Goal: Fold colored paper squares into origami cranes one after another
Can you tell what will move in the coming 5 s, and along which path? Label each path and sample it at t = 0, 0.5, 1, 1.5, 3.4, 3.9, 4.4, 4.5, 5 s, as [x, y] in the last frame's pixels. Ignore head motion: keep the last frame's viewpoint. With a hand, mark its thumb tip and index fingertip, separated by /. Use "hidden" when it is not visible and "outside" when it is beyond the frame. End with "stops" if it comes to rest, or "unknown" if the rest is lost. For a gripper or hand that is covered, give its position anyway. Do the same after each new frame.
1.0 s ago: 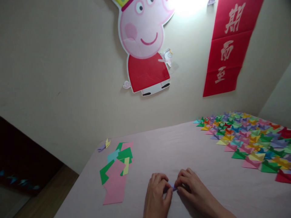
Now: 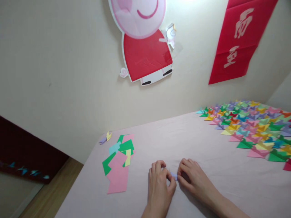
purple origami paper: [174, 177] [175, 177] [175, 178] [172, 177] [172, 179] [172, 179] [172, 179] [172, 179] [175, 169]

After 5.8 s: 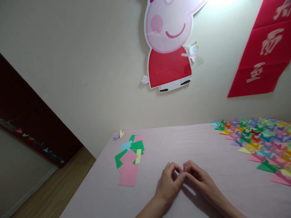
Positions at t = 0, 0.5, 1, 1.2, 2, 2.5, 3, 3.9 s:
left hand: [184, 174]/[182, 175] [177, 173]/[179, 168] [174, 174]/[180, 173] [173, 174]/[179, 173] [176, 179]/[181, 175] [174, 171]/[178, 173] [174, 170]/[177, 171] [177, 166]/[177, 169]
right hand: [184, 172]/[187, 177] [187, 172]/[183, 169] [186, 175]/[183, 178] [186, 177]/[185, 180] [183, 174]/[181, 178] [186, 170]/[183, 174] [182, 169]/[181, 171] [179, 170]/[178, 169]

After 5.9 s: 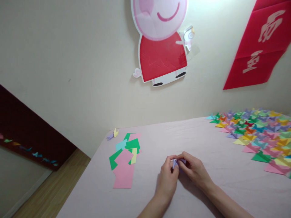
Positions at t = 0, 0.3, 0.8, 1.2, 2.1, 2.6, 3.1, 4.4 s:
purple origami paper: [176, 163] [176, 165] [176, 165] [176, 164] [179, 163] [180, 163] [176, 167] [181, 169]
left hand: [178, 164]/[177, 159] [177, 165]/[177, 159] [176, 162]/[176, 160] [177, 161]/[176, 161] [174, 176]/[178, 164] [175, 178]/[179, 166] [167, 181]/[170, 170] [176, 165]/[177, 157]
right hand: [179, 161]/[176, 162] [180, 161]/[176, 165] [180, 159]/[179, 162] [180, 156]/[182, 162] [181, 158]/[181, 160] [184, 157]/[179, 150] [184, 156]/[178, 149] [181, 158]/[182, 162]

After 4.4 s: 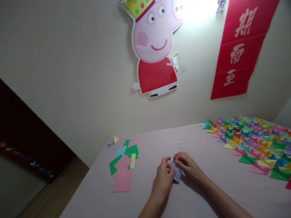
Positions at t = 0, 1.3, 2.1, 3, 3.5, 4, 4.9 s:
left hand: [172, 169]/[172, 161] [175, 175]/[174, 173] [172, 166]/[174, 168] [174, 167]/[175, 169] [171, 163]/[173, 165] [171, 165]/[173, 164] [172, 162]/[173, 165]
right hand: [175, 161]/[177, 165] [176, 168]/[177, 172] [178, 164]/[179, 168] [178, 166]/[179, 169] [175, 165]/[176, 167] [176, 164]/[176, 168] [174, 163]/[176, 167]

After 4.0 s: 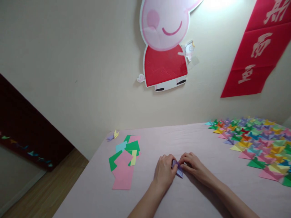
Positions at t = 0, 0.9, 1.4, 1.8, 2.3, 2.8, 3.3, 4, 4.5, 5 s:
purple origami paper: [178, 169] [178, 170] [178, 162] [176, 160] [181, 163] [182, 163] [181, 163] stops
left hand: [174, 164]/[176, 163] [176, 162]/[177, 164] [174, 157]/[171, 153] [184, 163]/[184, 160] [187, 166]/[191, 166] [187, 166]/[190, 171] [183, 160]/[186, 171] [175, 163]/[176, 161] [191, 187]/[180, 168] [191, 188]/[180, 168]
right hand: [180, 164]/[180, 168] [178, 162]/[179, 167] [179, 158]/[182, 163] [181, 159]/[181, 162] [181, 161]/[178, 164] [180, 162]/[178, 164] [181, 159]/[179, 159] [180, 159]/[179, 163] [179, 158]/[181, 163] [178, 157]/[181, 164]

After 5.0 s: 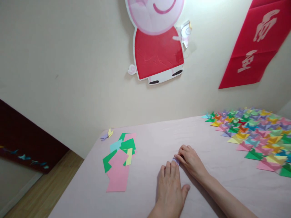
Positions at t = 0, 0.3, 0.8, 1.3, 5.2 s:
left hand: [189, 185]/[177, 164] [190, 185]/[177, 164] [190, 184]/[177, 164] [190, 185]/[179, 164] [173, 166]/[175, 163]
right hand: [175, 153]/[179, 160] [177, 152]/[180, 157] [178, 156]/[179, 158] [179, 154]/[178, 154] outside

